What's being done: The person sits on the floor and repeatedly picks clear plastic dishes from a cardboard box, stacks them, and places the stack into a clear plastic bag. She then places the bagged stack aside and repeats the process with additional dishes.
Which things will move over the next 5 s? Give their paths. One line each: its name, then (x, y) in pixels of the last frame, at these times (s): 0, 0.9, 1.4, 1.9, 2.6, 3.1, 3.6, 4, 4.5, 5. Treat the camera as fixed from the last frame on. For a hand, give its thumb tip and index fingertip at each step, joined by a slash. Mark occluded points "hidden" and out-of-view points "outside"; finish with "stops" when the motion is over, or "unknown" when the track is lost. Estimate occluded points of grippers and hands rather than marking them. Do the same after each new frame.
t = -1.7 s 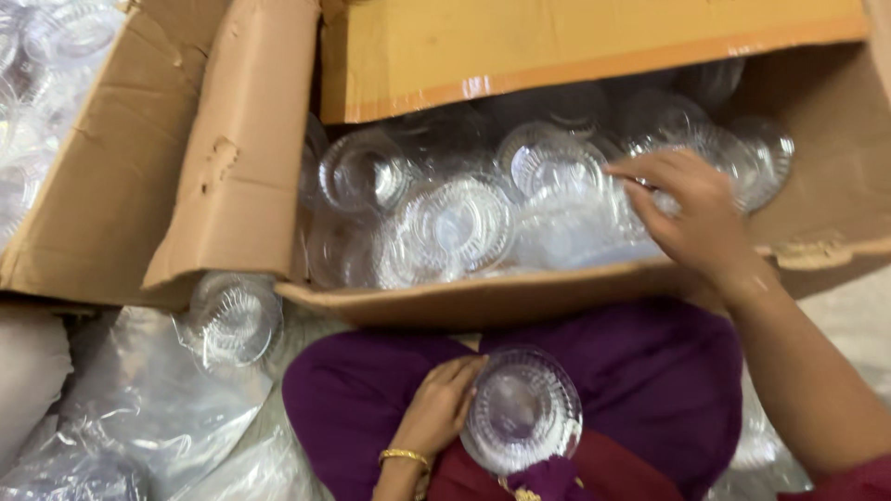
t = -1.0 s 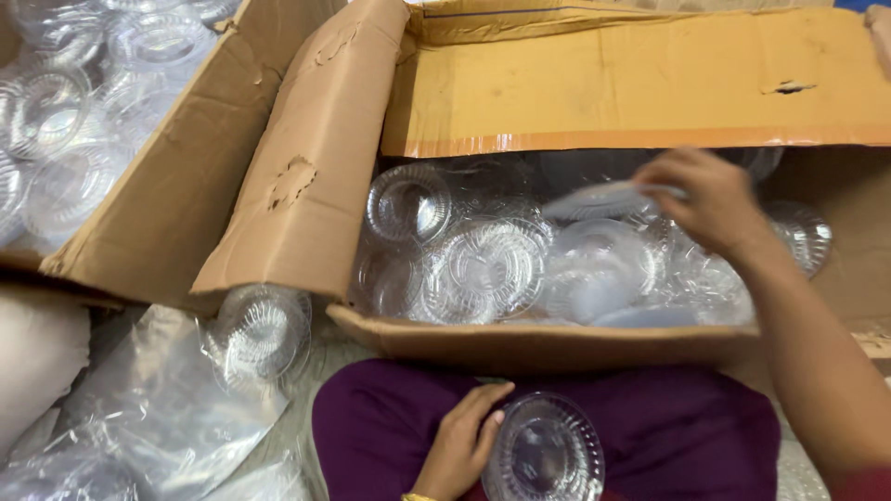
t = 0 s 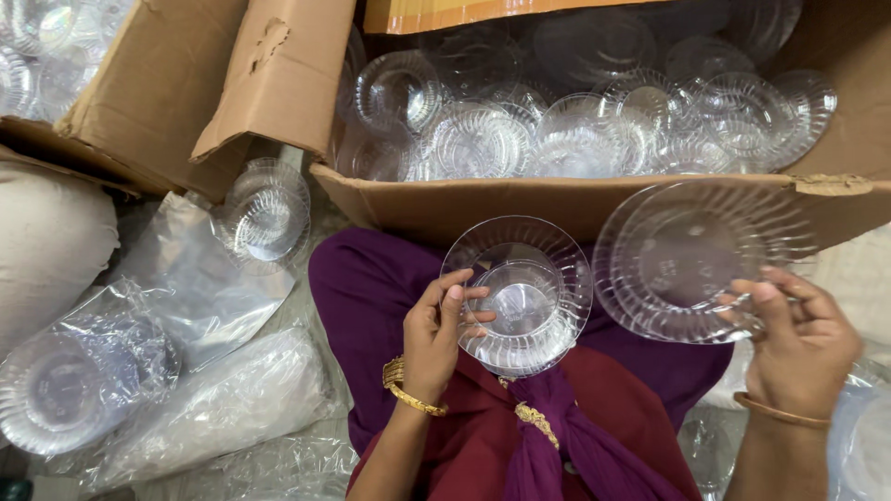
clear ribbed plastic plate: (700, 260) (668, 274) (722, 342) (818, 386) (735, 297) (582, 292) (557, 289) (644, 276) (575, 340) (845, 418)
small clear plastic plate: (517, 289) (525, 318) hidden hidden hidden hidden hidden hidden hidden hidden
clear ribbed plastic plate: hidden hidden (603, 279) (574, 144) hidden hidden hidden hidden hidden hidden
few nested clear plastic plates: hidden hidden hidden hidden (487, 87) (441, 282) (501, 341) (439, 298) (539, 308) (516, 289)
left hand: (454, 288)/(469, 274) (528, 300)/(539, 272) (518, 286)/(520, 240) (529, 192)/(543, 171) (443, 77)/(448, 63) (356, 283)/(358, 252) (444, 302)/(456, 271) (379, 277)/(383, 248) (490, 286)/(501, 270) (458, 266)/(465, 256)
right hand: (763, 286)/(764, 279) (735, 296)/(732, 279) (823, 308)/(800, 309) (865, 372)/(837, 375) (814, 326)/(802, 315) (640, 290)/(628, 277) (636, 301)/(631, 279) (720, 295)/(713, 276) (654, 319)/(640, 290) (853, 387)/(861, 386)

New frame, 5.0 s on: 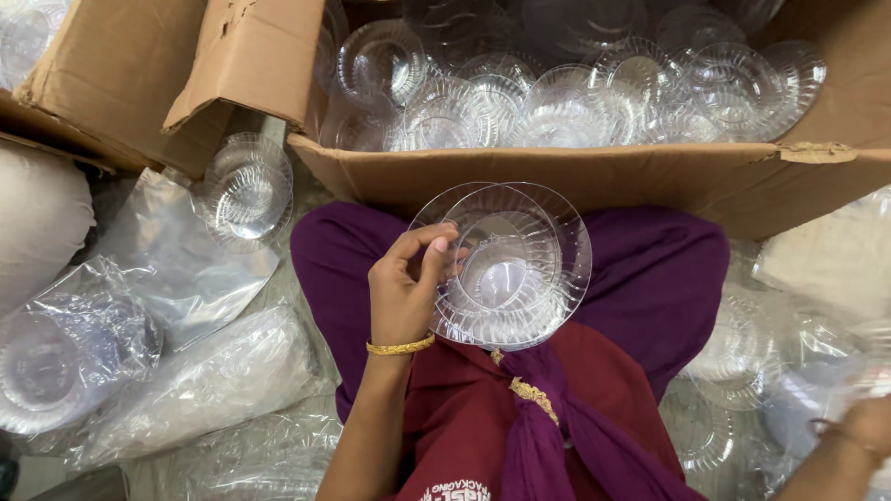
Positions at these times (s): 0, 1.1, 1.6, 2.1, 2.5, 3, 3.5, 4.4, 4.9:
stack of small clear plastic plates: (507, 289) (516, 319) (536, 306) (530, 289) (513, 293) stops
few nested clear plastic plates: (501, 263) (519, 316) hidden hidden hidden hidden hidden hidden hidden
bunch of clear ribbed plastic plates: hidden hidden (585, 58) (565, 60) (552, 124) (490, 287) (504, 286) (540, 301) (532, 293)
left hand: (442, 240)/(450, 230) (479, 316)/(495, 267) (504, 286)/(509, 263) (504, 266)/(512, 247) (421, 225)/(490, 212) (447, 296)/(431, 246) (452, 300)/(429, 241) (481, 283)/(476, 238) (441, 268)/(460, 234)
right hand: (830, 360)/(837, 360) (615, 40)/(614, 38) (545, 62)/(550, 24) (591, 61)/(588, 67) (638, 170)/(616, 135) (664, 287)/(642, 288) (662, 325)/(640, 325) (807, 291)/(811, 283) (636, 311)/(642, 274)

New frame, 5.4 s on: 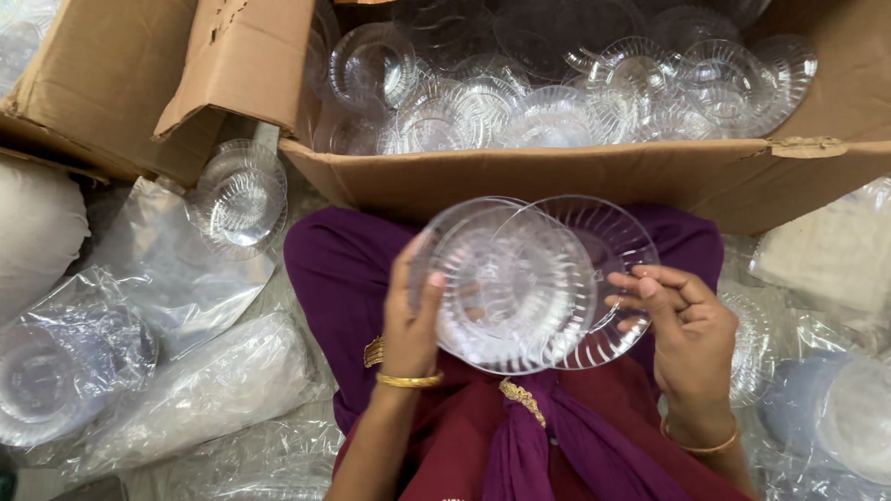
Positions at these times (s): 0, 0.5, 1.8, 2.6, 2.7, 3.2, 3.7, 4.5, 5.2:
bunch of clear ribbed plastic plates: (504, 285) (370, 246) (502, 264) (394, 241) (406, 242) (464, 243) (486, 250) (502, 249) (556, 269)
clear ribbed plastic plate: (574, 281) (585, 269) (533, 260) (640, 230) (646, 230) (829, 284) hidden hidden hidden
clear ribbed plastic plate: hidden hidden hidden hidden hidden hidden (647, 254) (854, 413) hidden
left hand: (440, 273)/(431, 235) (312, 270)/(278, 239) (458, 282)/(421, 240) (352, 269)/(306, 239) (363, 271)/(321, 238) (414, 264)/(374, 227) (447, 270)/(403, 229) (442, 262)/(424, 220) (472, 271)/(467, 228)
right hand: (649, 282)/(640, 271) (653, 273)/(656, 254) (600, 303)/(609, 266) (735, 243)/(770, 229) (740, 245)/(775, 232) (848, 366)/(868, 362) (712, 289)/(716, 279) (773, 341)/(805, 340) (606, 286)/(592, 268)

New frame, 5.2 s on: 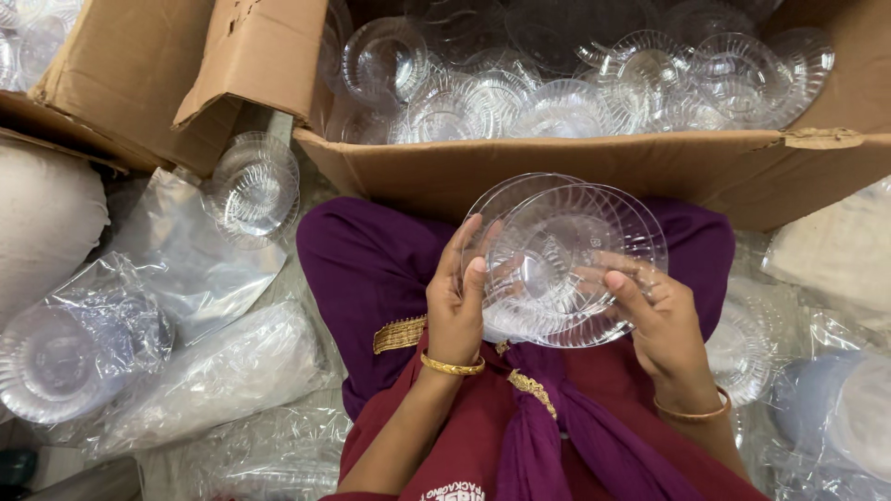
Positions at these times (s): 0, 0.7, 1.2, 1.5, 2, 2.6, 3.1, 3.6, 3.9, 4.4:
bunch of clear ribbed plastic plates: (564, 260) (679, 253) (733, 247) (640, 267) (730, 242) hidden hidden hidden hidden hidden
small clear plastic plate: hidden hidden (533, 241) (521, 282) hidden hidden hidden hidden hidden hidden
small clear plastic plate: hidden hidden hidden hidden (519, 234) (538, 282) (538, 282) hidden hidden hidden
left hand: (480, 260)/(476, 219) (493, 255)/(490, 229) (475, 252)/(488, 234) (517, 267)/(523, 243) (449, 249)/(459, 225) (459, 255)/(461, 226) (446, 61)/(451, 43) (446, 92)/(454, 55) (460, 95)/(467, 66) (456, 79)/(462, 53)
right hand: (614, 278)/(600, 261) (730, 284)/(719, 270) (760, 275)/(757, 259) (687, 276)/(687, 257) (755, 270)/(756, 259) (716, 259)/(710, 249) (686, 135)/(702, 125) (676, 13)/outside (651, 12)/outside (665, 63)/(668, 60)

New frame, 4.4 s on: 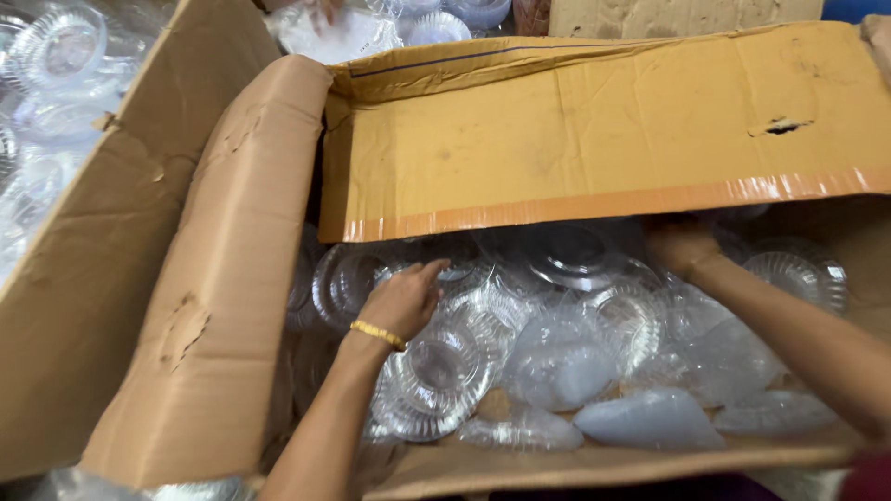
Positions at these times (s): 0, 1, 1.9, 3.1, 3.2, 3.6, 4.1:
thick stack of clear plastic plates: (654, 230) outside outside outside outside outside outside
left hand: (439, 291)/(444, 260) outside outside outside outside outside outside
right hand: (654, 242)/(655, 235) outside outside outside outside outside outside

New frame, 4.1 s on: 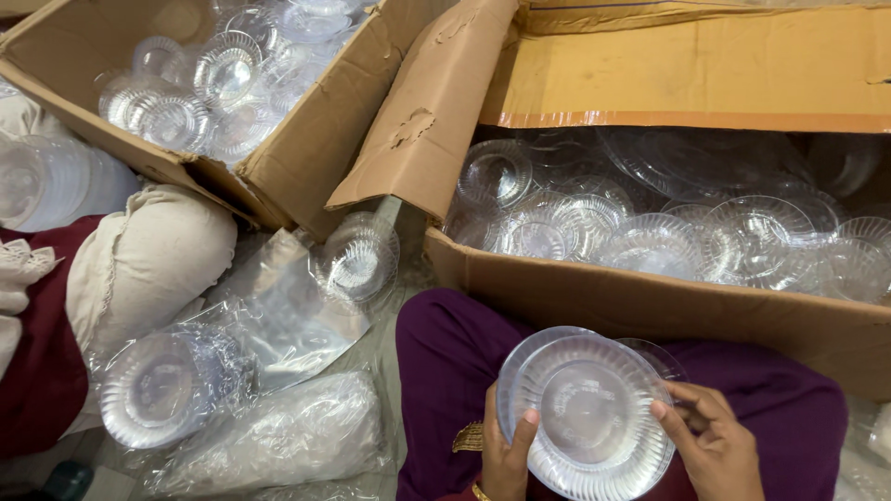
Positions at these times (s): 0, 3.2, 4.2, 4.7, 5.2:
thick stack of clear plastic plates: (585, 412) (527, 372) (518, 372) (561, 329) (510, 348)
clear ribbed plastic plate: hidden (731, 366) (708, 384) (707, 357) (705, 330)
left hand: (533, 413)/(521, 373) (458, 373)/(491, 343) (467, 360)/(500, 343) (482, 339)/(503, 314) (439, 358)/(465, 331)
right hand: (660, 410)/(663, 387) (810, 377)/(793, 381) (805, 433)/(791, 412) unknown

